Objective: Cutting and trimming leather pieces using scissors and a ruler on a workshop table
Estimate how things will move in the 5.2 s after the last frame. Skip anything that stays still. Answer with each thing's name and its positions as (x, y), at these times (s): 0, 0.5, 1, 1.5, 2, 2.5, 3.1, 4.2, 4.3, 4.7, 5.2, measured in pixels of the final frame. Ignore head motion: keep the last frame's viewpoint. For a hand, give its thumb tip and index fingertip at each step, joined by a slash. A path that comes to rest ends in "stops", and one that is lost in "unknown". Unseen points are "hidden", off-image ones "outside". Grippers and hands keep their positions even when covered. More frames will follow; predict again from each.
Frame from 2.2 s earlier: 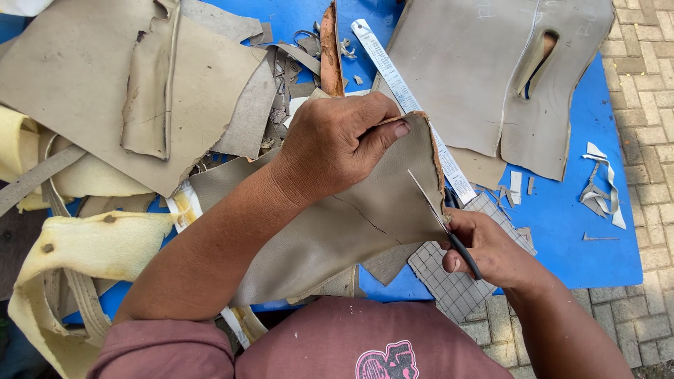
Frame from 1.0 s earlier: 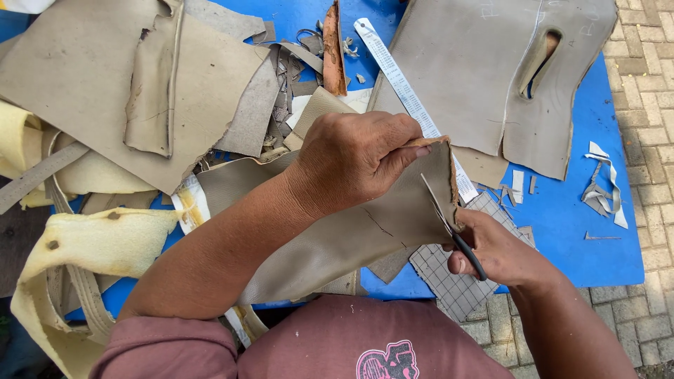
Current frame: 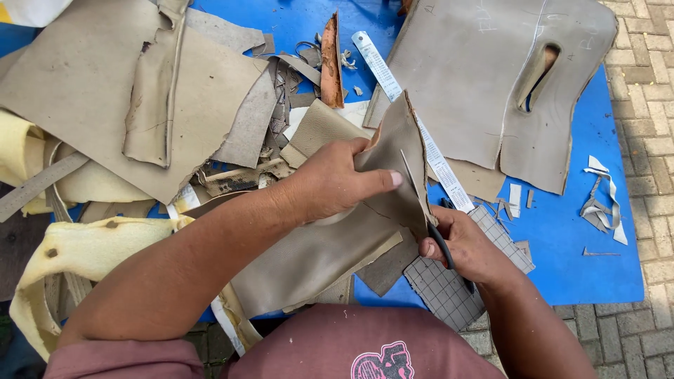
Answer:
black-handled scissors: (428, 218) (422, 228) (420, 228) (419, 229) (427, 229) stops
grey leather piece with orange backing: (332, 226) (336, 235) (334, 240) (336, 243) (335, 244) (336, 249) (337, 252) stops
left hand: (386, 173)/(390, 158) (405, 193)/(396, 184) (407, 194)/(401, 189) (406, 207)/(401, 199) (397, 190)/(392, 194) (397, 195)/(390, 204) (399, 200)/(390, 209) (402, 197)/(394, 204) (400, 195)/(393, 203) (405, 207)/(399, 211) (407, 210)/(400, 212)
right hand: (415, 245)/(418, 242) (416, 249)/(415, 247) (410, 249)/(415, 246) (408, 253)/(416, 248) (418, 253)/(415, 251) (411, 255)/(418, 251) (412, 255)/(420, 254) (415, 263)/(419, 256) (416, 261)/(425, 257) (411, 265)/(417, 251) (411, 263)/(416, 252)

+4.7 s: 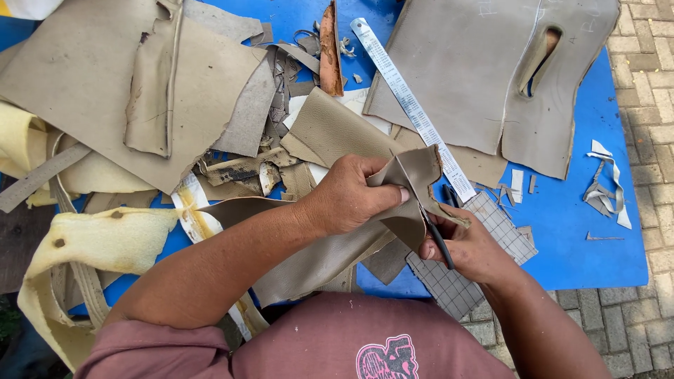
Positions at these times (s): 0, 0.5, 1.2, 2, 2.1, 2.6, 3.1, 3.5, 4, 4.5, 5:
grey leather piece with orange backing: (337, 240) (334, 243) (337, 245) (340, 248) (337, 249) (339, 248) (331, 251) (332, 251) (332, 252) stops
narrow leather edge strip: (437, 195) (435, 193) (440, 190) (439, 188) (435, 187) (439, 189) (433, 188) (430, 179) (429, 187) hidden hidden
left hand: (403, 193)/(396, 196) (405, 196)/(397, 198) (402, 180)/(393, 191) (404, 190)/(390, 200) (401, 188)/(387, 199) (402, 182)/(397, 192) (403, 187)/(395, 198) (401, 188)/(394, 200) (402, 190)/(396, 201) (405, 184)/(386, 206) (409, 190)/(388, 209)

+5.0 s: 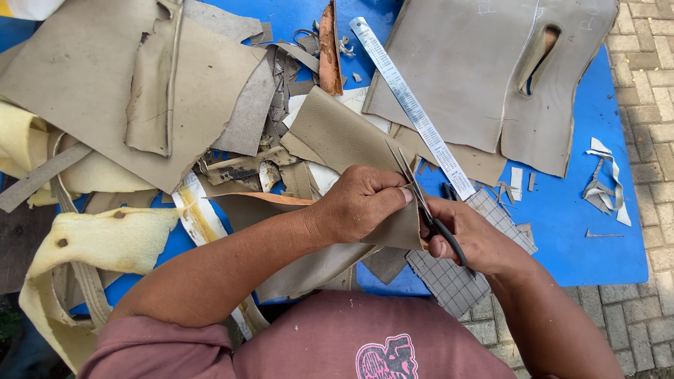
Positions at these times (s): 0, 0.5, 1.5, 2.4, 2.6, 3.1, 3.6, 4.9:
black-handled scissors: (423, 207) (425, 210) (377, 183) (459, 135) (428, 146) (358, 142) (325, 107) (314, 118)
grey leather piece with orange backing: (332, 251) (330, 253) (350, 301) (345, 161) (348, 177) (348, 177) (348, 177) (361, 180)
left hand: (410, 188)/(389, 207) (407, 191)/(387, 210) (356, 308)/(394, 312) (318, 114)/(308, 62) (385, 159)/(367, 99) (361, 161)/(378, 160) (329, 121)/(327, 107) (327, 135)/(324, 116)
right hand: (423, 245)/(422, 237) (419, 246)/(418, 238) (401, 207)/(402, 177) (426, 153)/(454, 150) (401, 172)/(425, 158) (383, 200)/(384, 164) (401, 177)/(428, 167) (419, 163)/(428, 148)

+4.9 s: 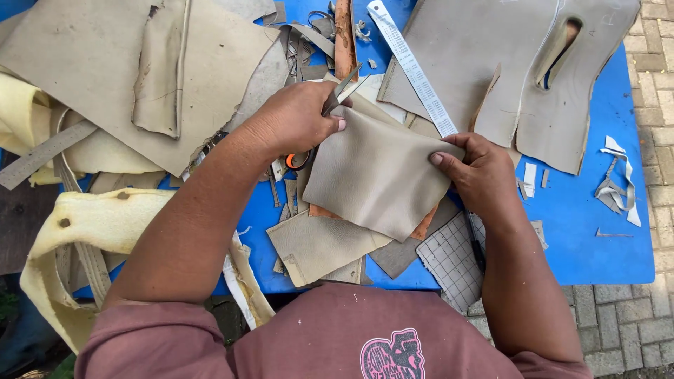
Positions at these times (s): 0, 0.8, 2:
black-handled scissors: (329, 105) (320, 104) (417, 177)
grey leather piece with orange backing: (377, 171) (359, 172) (325, 156)
left hand: (341, 123)/(338, 103) (307, 116)/(337, 79) (458, 200)/(448, 131)
right hand: (433, 155)/(443, 141) (421, 183)/(425, 150) (407, 217)/(418, 203)

